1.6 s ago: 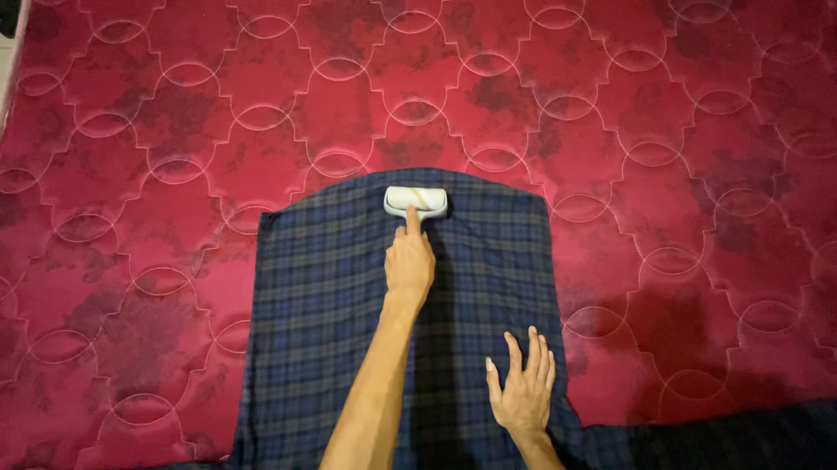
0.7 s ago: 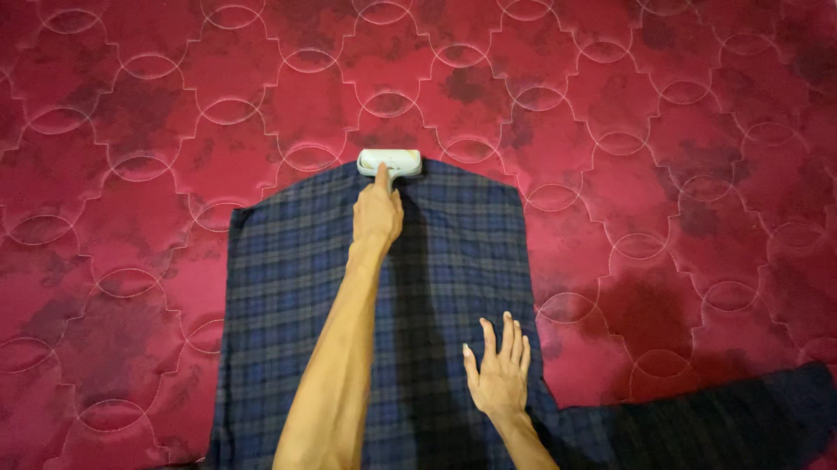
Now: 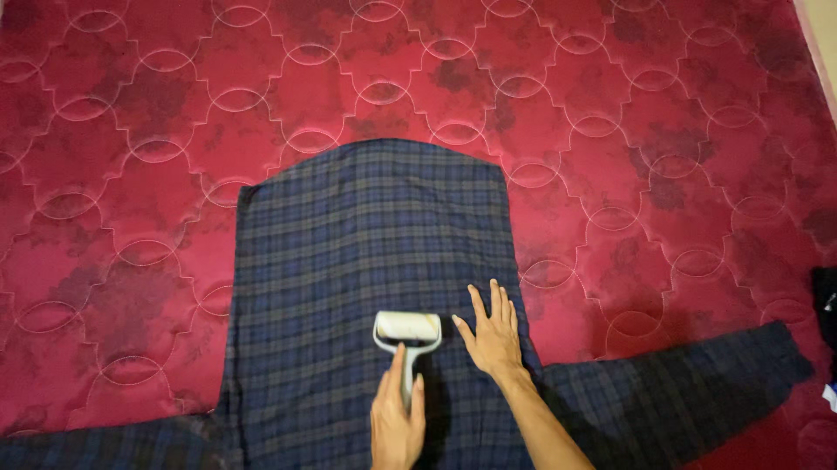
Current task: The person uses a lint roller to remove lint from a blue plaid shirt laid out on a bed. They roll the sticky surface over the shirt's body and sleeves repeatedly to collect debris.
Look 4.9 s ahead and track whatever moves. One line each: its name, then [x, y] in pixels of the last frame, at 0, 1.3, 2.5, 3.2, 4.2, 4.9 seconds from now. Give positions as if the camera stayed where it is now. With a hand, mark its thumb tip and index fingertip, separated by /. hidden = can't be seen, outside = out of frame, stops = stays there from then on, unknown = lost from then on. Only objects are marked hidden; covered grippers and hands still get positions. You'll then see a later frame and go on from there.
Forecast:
white lint roller with gray handle: [408, 336] [412, 276] [413, 228] [418, 174] [410, 197] [449, 344]
left hand: [417, 378]/[399, 346] [422, 310]/[405, 278] [420, 263]/[406, 232] [425, 204]/[411, 175] [414, 231]/[398, 199] [454, 390]/[438, 353]
right hand: [457, 318]/[474, 284] [457, 353]/[467, 323] [458, 331]/[468, 311] [454, 318]/[467, 298] [452, 323]/[466, 296] [500, 339]/[505, 315]

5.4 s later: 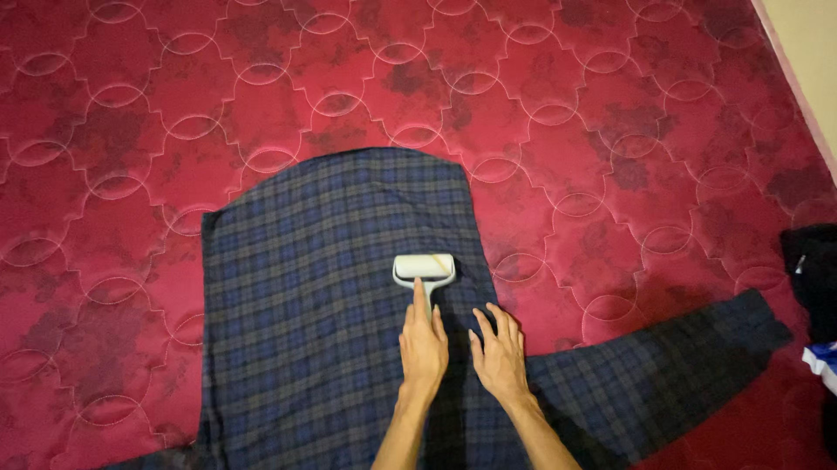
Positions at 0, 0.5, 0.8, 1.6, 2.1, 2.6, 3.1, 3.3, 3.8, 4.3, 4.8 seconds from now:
white lint roller with gray handle: [424, 273] [417, 253] [414, 235] [404, 203] [402, 206] [402, 152] [403, 141] [401, 145] [403, 131] [432, 278] [454, 272]
left hand: [435, 309]/[415, 279] [429, 284]/[409, 257] [424, 264]/[403, 236] [411, 232]/[394, 206] [410, 235]/[391, 209] [413, 177]/[394, 155] [414, 164]/[395, 143] [412, 168]/[393, 146] [410, 151]/[391, 129] [434, 319]/[418, 288] [457, 306]/[443, 274]
right hand: [472, 335]/[478, 309] [470, 282]/[474, 264] [457, 211]/[472, 200] [448, 160]/[458, 167] [447, 164]/[457, 168] [451, 171]/[463, 160] [478, 224]/[493, 209] [480, 240]/[494, 219] [479, 242]/[495, 221] [476, 235]/[483, 232] [479, 234]/[485, 233]

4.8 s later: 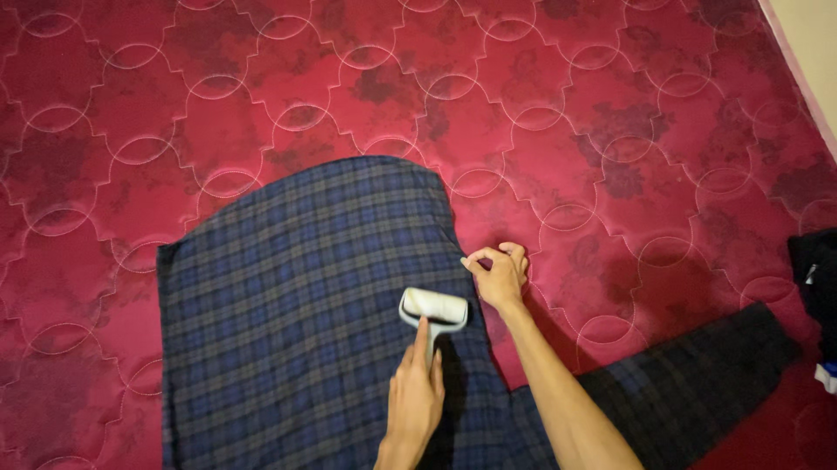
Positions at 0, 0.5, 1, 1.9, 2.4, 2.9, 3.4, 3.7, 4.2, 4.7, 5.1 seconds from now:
white lint roller with gray handle: [433, 313] [436, 289] [437, 272] [431, 261] [427, 257] [424, 208] [423, 199] [425, 184] [428, 171] stops
left hand: [437, 353]/[421, 317] [437, 327]/[423, 290] [437, 311]/[422, 273] [433, 299]/[417, 264] [429, 293]/[413, 260] [429, 240]/[411, 211] [429, 229]/[411, 199] [433, 214]/[414, 184] [437, 199]/[419, 169] [437, 202]/[419, 169] [431, 196]/[415, 165]
right hand: [464, 262]/[471, 261] [475, 260]/[477, 251] [434, 213]/[450, 209] [435, 184]/[449, 193] [438, 172]/[446, 177] [436, 174]/[440, 180] [454, 178]/[455, 177] [479, 226]/[486, 219] [480, 239]/[483, 233] stops

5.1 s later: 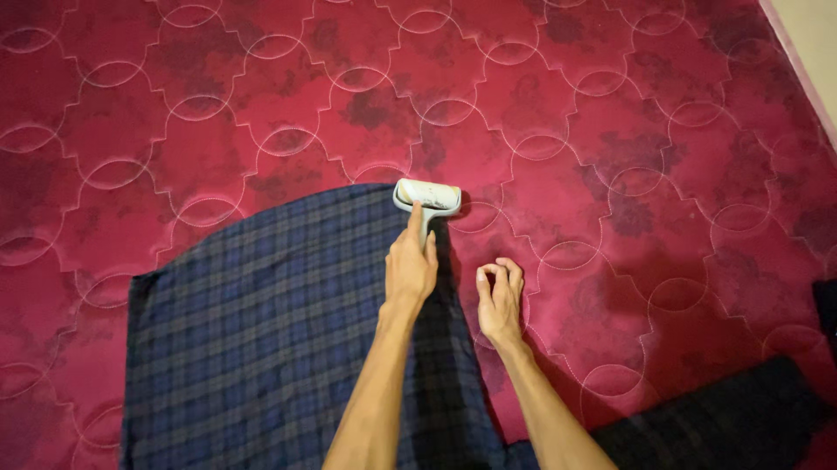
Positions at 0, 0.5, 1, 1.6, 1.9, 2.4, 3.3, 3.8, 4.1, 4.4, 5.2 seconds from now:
white lint roller with gray handle: [426, 202] [397, 366] outside outside outside outside outside outside outside outside outside
left hand: [432, 233]/[414, 199] [407, 418]/[382, 377] outside outside outside outside outside outside outside outside outside
right hand: [480, 274]/[483, 267] [482, 272]/[482, 263] [460, 444]/[468, 422] outside outside outside outside outside outside outside outside

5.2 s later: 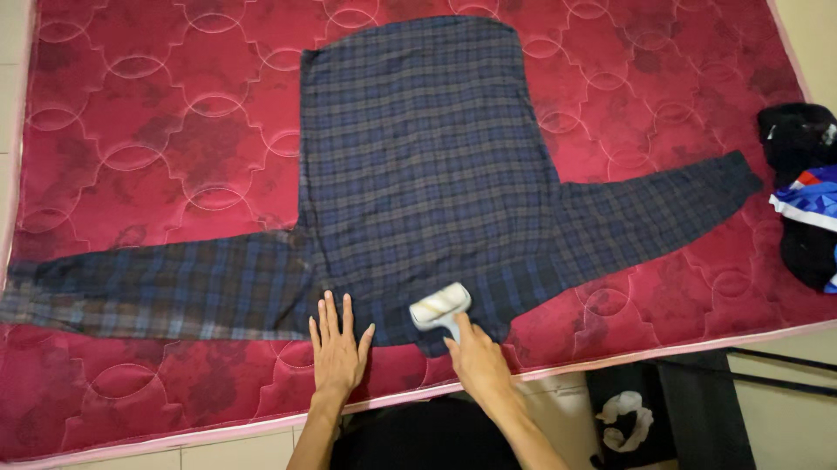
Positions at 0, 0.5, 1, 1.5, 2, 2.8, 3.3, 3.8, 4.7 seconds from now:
white lint roller with gray handle: [442, 309] [428, 292] [419, 323] [414, 339] [386, 337] [355, 326] [359, 327] [356, 320] [454, 256]
left hand: [370, 327]/[344, 295] [327, 324]/[302, 297] [321, 324]/[297, 297] [320, 325]/[296, 297] [318, 326]/[295, 299] [315, 328]/[295, 300] [311, 325]/[294, 299] [310, 323]/[294, 297] [390, 308]/[366, 274]
right hand: [448, 340]/[457, 318] [436, 323]/[445, 302] [429, 348]/[436, 324] [427, 365]/[432, 339] [404, 364]/[403, 340] [374, 351]/[374, 327] [376, 352]/[376, 330] [378, 347]/[377, 324] [462, 279]/[471, 262]

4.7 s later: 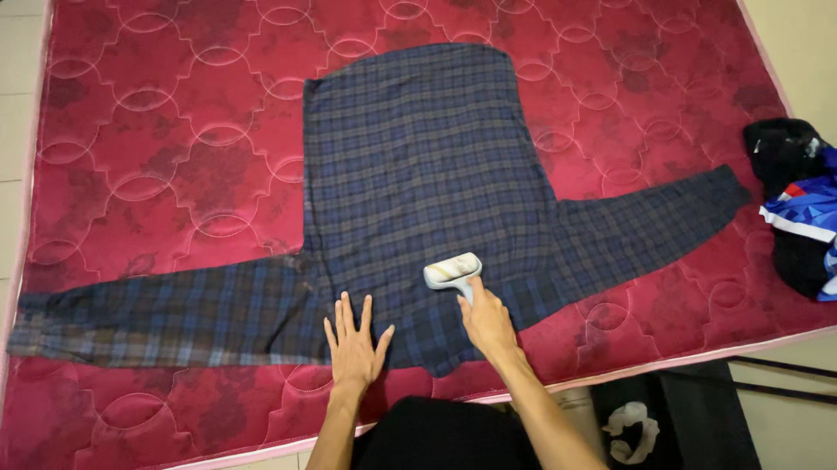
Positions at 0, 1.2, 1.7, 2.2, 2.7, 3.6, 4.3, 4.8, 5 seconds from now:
white lint roller with gray handle: [452, 274] [453, 280] [440, 257] [431, 258] [439, 286] [419, 263] [413, 264] [440, 298] [421, 274]
left hand: [391, 328]/[365, 295] [381, 270]/[366, 242] [371, 264]/[353, 238] [385, 268]/[350, 236] [381, 269]/[349, 236] [384, 291]/[362, 262] [380, 294]/[357, 264] stops
right hand: [461, 297]/[469, 280] [461, 304]/[466, 283] [448, 285]/[454, 267] [439, 286]/[446, 267] [449, 308]/[453, 289] [432, 290]/[433, 270] [428, 290]/[428, 270] [452, 317]/[453, 295] [432, 298]/[434, 277]

